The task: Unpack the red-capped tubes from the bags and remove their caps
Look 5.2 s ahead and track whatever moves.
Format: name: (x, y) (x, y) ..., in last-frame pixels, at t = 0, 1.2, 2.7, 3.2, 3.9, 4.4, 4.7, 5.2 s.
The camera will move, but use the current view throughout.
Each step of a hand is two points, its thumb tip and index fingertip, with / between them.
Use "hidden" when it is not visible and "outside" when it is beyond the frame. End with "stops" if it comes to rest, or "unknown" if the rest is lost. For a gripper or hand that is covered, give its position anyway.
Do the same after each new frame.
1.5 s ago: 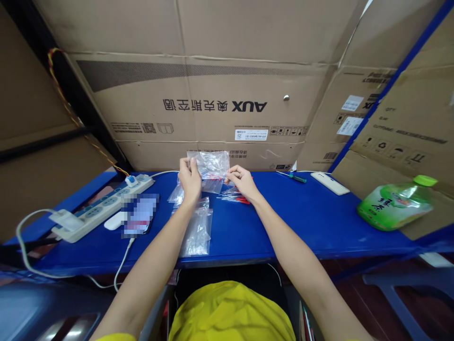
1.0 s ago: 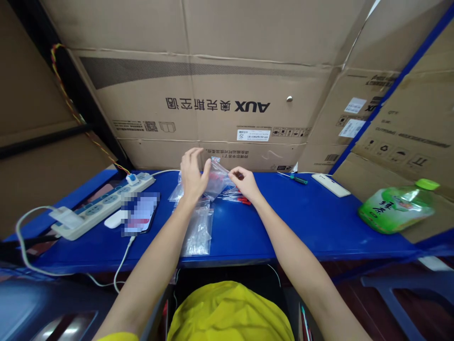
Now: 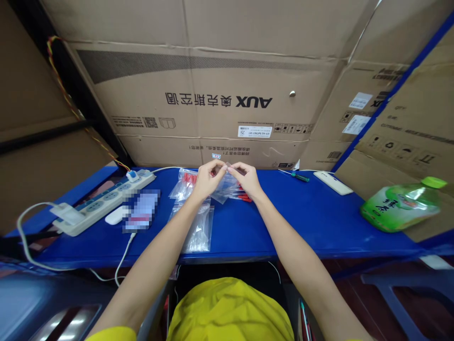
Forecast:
empty clear zip bag: (223, 185) (223, 184) (220, 181) (223, 187) (222, 181) (193, 222) (195, 225) (195, 225)
clear zip bag: (184, 185) (184, 185) (184, 185) (184, 185) (184, 185) (184, 185) (184, 185) (193, 185)
left hand: (228, 167)/(227, 171) (224, 164)/(223, 168) (220, 161)/(216, 170) (228, 166)/(225, 173) (221, 160)/(221, 164) (137, 139)/(154, 143) (153, 140)/(164, 144) (179, 156)/(186, 161)
right hand: (228, 168)/(229, 173) (228, 170)/(229, 173) (229, 168)/(235, 175) (227, 171)/(234, 180) (229, 167)/(231, 173) (199, 198)/(202, 197) (186, 198)/(191, 194) (193, 173)/(196, 173)

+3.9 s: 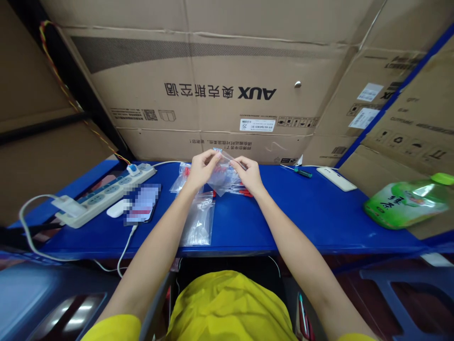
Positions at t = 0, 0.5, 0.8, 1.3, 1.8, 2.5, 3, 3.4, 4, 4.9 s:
empty clear zip bag: (223, 175) (194, 216) (196, 220) stops
clear zip bag: (181, 178) (181, 178) (181, 178) (192, 178) (200, 159) (219, 166) (229, 168) (228, 172) (230, 171) (219, 150)
bunch of red-capped tubes: (185, 175) (185, 175) (185, 175) (192, 175) (204, 158) (218, 174) (226, 175) (225, 178) (229, 173) (224, 162)
left hand: (222, 153)/(222, 159) (136, 131)/(153, 136) (152, 132)/(163, 137) (179, 150)/(186, 155) (196, 152)/(201, 159) (223, 162)/(218, 170) (227, 164)/(224, 173) (225, 167)/(223, 173) (227, 165)/(226, 169) (222, 156)/(221, 162)
right hand: (230, 161)/(232, 168) (200, 193)/(203, 191) (187, 192)/(191, 188) (194, 168)/(197, 167) (210, 155)/(211, 155) (220, 169)/(225, 173) (227, 164)/(230, 172) (231, 168)/(234, 173) (233, 167)/(226, 164) (228, 163)/(227, 162)

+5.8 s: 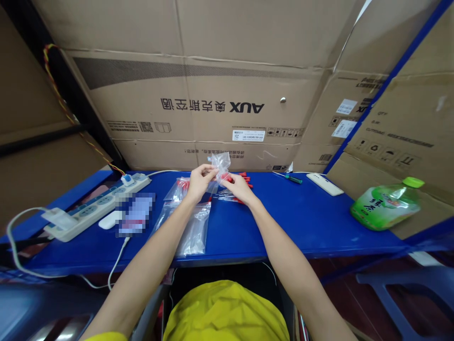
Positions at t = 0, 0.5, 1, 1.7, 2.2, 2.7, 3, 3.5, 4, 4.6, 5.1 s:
clear zip bag: (219, 168) (192, 159) (195, 162) (196, 165) (201, 166) (222, 169) (217, 177) (220, 183) (220, 185) (218, 184) (216, 181)
bunch of red-capped tubes: (224, 174) (227, 170) (240, 172) (240, 176) stops
left hand: (221, 170)/(217, 169) (192, 162)/(188, 165) (195, 167)/(190, 167) (197, 168)/(191, 168) (207, 169)/(199, 169) (218, 170)/(214, 166) (208, 163)/(207, 167) (214, 170)/(210, 160) (220, 171)/(220, 172) stops
right hand: (220, 180)/(223, 184) (231, 176)/(232, 177) (245, 177)/(244, 178) (252, 177)/(251, 167) (251, 169)/(251, 162) (239, 165)/(238, 168) (233, 170)/(234, 173) (232, 171)/(232, 174) (224, 175)/(224, 178) stops

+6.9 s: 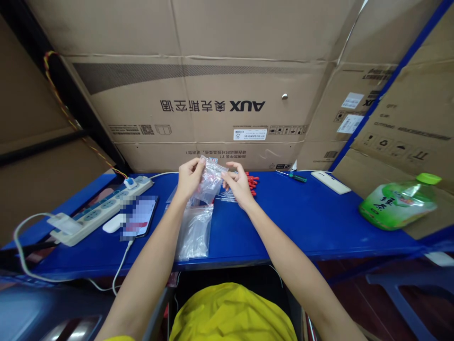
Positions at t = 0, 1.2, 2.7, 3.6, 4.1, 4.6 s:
clear zip bag: (210, 181) (190, 233) (190, 227) (185, 222) stops
clear zip bag: (175, 194) (186, 194) hidden (216, 185) (219, 188) (220, 187)
bunch of red-capped tubes: hidden (190, 192) hidden (215, 189) (218, 192) (217, 193)
left hand: (206, 160)/(204, 172) (190, 183)/(182, 185) unknown
right hand: (221, 173)/(226, 167) (194, 216)/(196, 213) (179, 237)/(175, 224) (221, 175)/(221, 180) (219, 178)/(223, 182) (221, 175)/(224, 182)

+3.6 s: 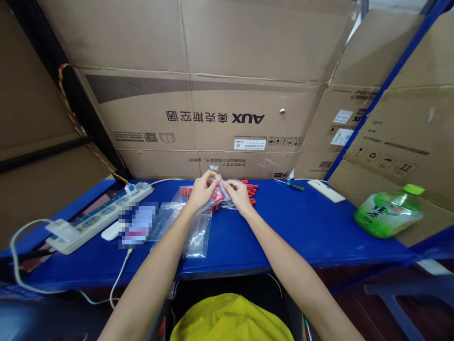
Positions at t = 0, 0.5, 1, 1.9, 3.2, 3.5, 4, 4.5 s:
clear zip bag: (219, 192) (221, 195) (222, 194) (222, 193) (219, 173) (217, 173) (217, 174) (220, 176)
bunch of red-capped tubes: (217, 196) (219, 199) (219, 200) (221, 194) (224, 178) (223, 180) stops
left hand: (221, 179)/(218, 180) (224, 183)/(219, 193) (227, 188)/(222, 193) (217, 185)/(217, 189) (221, 174)/(221, 179) (219, 173)/(220, 174) (217, 173)/(221, 173) (219, 174)/(224, 176)
right hand: (223, 182)/(222, 187) (221, 186)/(224, 190) (223, 183)/(225, 189) (227, 191)/(232, 183) (223, 182)/(226, 175) (224, 183)/(226, 178) (219, 187)/(225, 185) (222, 191)/(225, 188)

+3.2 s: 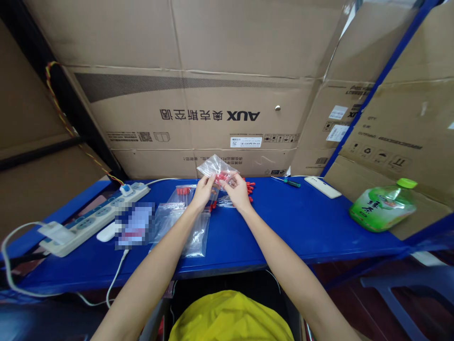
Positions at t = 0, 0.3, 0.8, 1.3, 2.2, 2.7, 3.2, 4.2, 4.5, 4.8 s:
clear zip bag: (216, 171) (213, 172) (214, 172) (217, 174) (219, 176) (221, 176) (221, 175) (224, 170) (216, 169) (198, 166)
left hand: (218, 173)/(218, 178) (215, 172)/(216, 173) (213, 171)/(217, 172) (215, 173)/(220, 175) (220, 177)/(221, 174) (214, 173)/(215, 176) (219, 178)/(218, 184) (221, 178)/(219, 186) (213, 174)/(214, 183) (201, 172)/(204, 179)
right hand: (220, 180)/(223, 174) (221, 181)/(222, 177) (216, 186)/(221, 184) (218, 189)/(222, 187) (214, 188)/(220, 191) (222, 185)/(222, 189) (220, 184)/(223, 188) (220, 181)/(222, 183) (220, 187)/(222, 189) (229, 188)/(230, 189)

